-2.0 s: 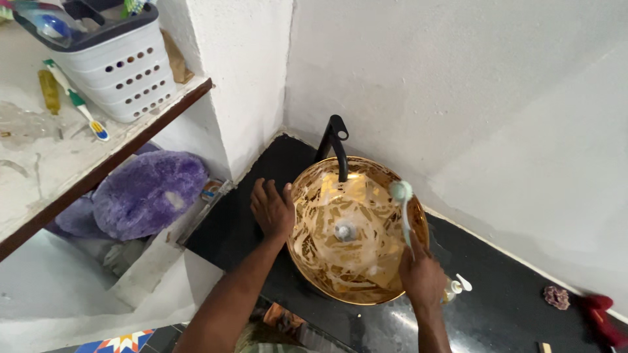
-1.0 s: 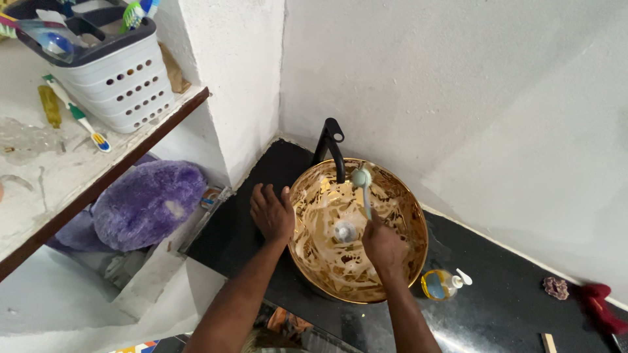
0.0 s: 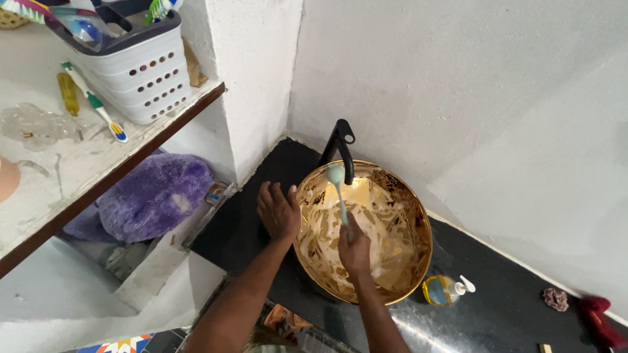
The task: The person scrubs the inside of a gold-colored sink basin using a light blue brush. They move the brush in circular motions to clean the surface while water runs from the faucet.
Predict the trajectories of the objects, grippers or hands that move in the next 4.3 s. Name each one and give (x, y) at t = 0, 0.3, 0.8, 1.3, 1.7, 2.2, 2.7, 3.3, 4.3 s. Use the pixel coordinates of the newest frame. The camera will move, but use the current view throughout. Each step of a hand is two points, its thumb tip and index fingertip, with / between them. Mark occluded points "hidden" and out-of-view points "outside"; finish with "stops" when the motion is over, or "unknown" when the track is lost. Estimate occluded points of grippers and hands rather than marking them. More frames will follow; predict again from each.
light blue scrub brush: (341, 198) (320, 216) (336, 195) (326, 255) (323, 225) (327, 248) (333, 250) (330, 227) (338, 255)
left hand: (293, 188)/(278, 184) (289, 188)/(275, 184) (284, 188)/(279, 190) (280, 189)/(279, 193) (269, 185)/(270, 192) (283, 173)/(283, 189) (289, 173)/(287, 182) (297, 180)/(294, 187) (301, 179)/(296, 186)
right hand: (344, 223)/(351, 210) (337, 245)/(338, 230) (340, 220)/(345, 210) (359, 279)/(351, 265) (341, 253)/(338, 239) (360, 276)/(353, 260) (368, 274)/(359, 263) (355, 249)/(348, 239) (374, 269)/(368, 261)

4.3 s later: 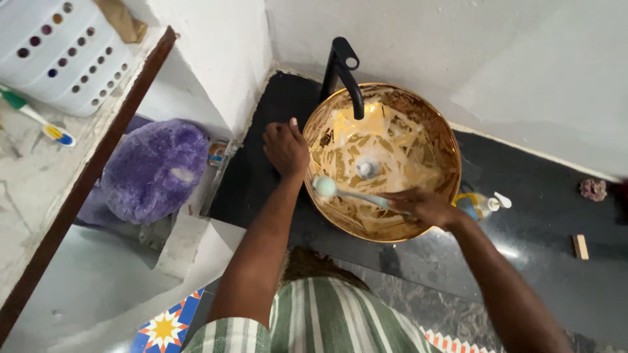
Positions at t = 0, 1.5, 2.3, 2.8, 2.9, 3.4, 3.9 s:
light blue scrub brush: (351, 195) (349, 179) (348, 161) (372, 216) (364, 214) (368, 134) (333, 176)
right hand: (392, 204)/(384, 195) (375, 196)/(375, 186) (361, 187)/(364, 176) (393, 243)/(391, 221) (388, 239)/(384, 219) (370, 157)/(376, 142) (352, 200)/(353, 184)

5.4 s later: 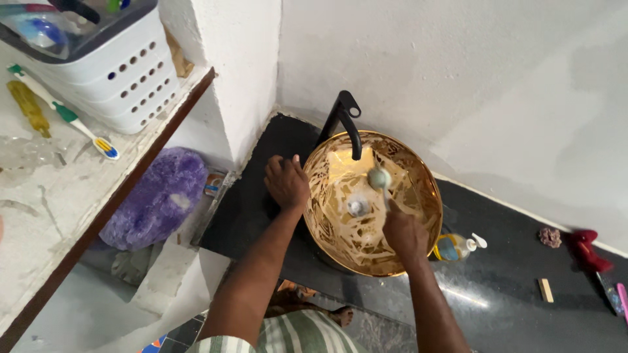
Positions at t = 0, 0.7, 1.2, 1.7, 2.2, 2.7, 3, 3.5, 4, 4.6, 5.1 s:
light blue scrub brush: (385, 194) (385, 173) (417, 174) (365, 151) (439, 198) (412, 174) (402, 184) (398, 182) (419, 190) (369, 163) (350, 171)
right hand: (389, 212)/(389, 198) (388, 197)/(388, 192) (419, 203)/(422, 188) (371, 176)/(373, 162) (438, 226)/(442, 210) (410, 196)/(413, 184) (400, 210)/(408, 197) (392, 209)/(398, 195) (412, 221)/(421, 207) (372, 190)/(378, 175) (354, 195)/(358, 180)

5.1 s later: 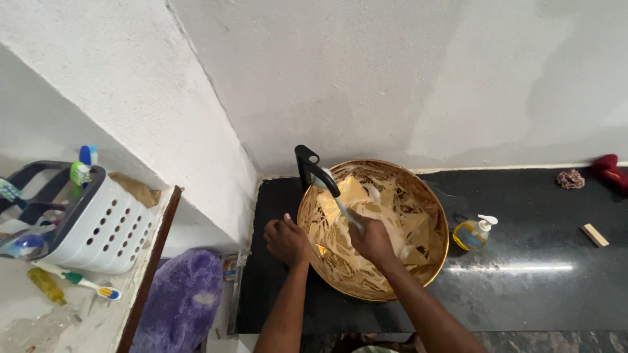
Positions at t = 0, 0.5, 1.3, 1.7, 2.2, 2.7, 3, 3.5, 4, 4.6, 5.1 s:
light blue scrub brush: (339, 204) (352, 199) (345, 198) (326, 236) (339, 210) (332, 230) (364, 199) (356, 215) (362, 203) (394, 213) (354, 234)
right hand: (352, 224)/(351, 208) (359, 222)/(363, 209) (350, 221)/(355, 211) (339, 260)/(341, 247) (343, 231)/(347, 222) (347, 254)/(347, 241) (370, 221)/(373, 207) (365, 238)/(363, 222) (370, 225)/(369, 211) (402, 233)/(402, 218) (371, 253)/(366, 240)

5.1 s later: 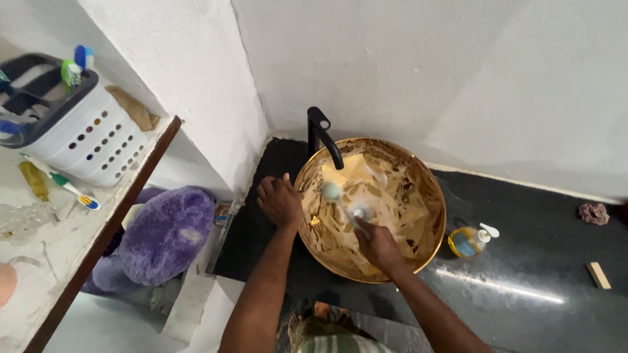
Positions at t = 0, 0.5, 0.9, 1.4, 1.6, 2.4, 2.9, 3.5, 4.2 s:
light blue scrub brush: (345, 211) (414, 241) (414, 195) (413, 203) (401, 182) (420, 216) (426, 227) (423, 254) (393, 261)
right hand: (358, 232)/(356, 219) (433, 257)/(424, 245) (427, 227)/(428, 213) (427, 222)/(424, 212) (421, 205)/(415, 196) (436, 232)/(429, 227) (449, 249)/(441, 236) (440, 280)/(435, 271) (415, 273)/(412, 266)

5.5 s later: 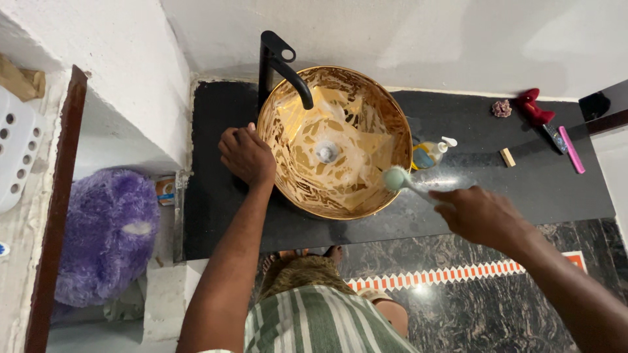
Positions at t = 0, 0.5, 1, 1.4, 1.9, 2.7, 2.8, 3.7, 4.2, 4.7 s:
light blue scrub brush: (414, 189) (397, 205) (371, 207) (372, 206) (384, 179) (357, 193) (374, 178) (364, 191) (366, 182) (377, 212)
right hand: (442, 214)/(436, 206) (425, 225)/(415, 213) (395, 219)/(388, 211) (399, 216)/(391, 207) (399, 198)/(394, 189) (379, 202)/(371, 192) (391, 193)/(386, 185) (381, 204)/(376, 196) (383, 196)/(378, 190) (404, 225)/(394, 214)

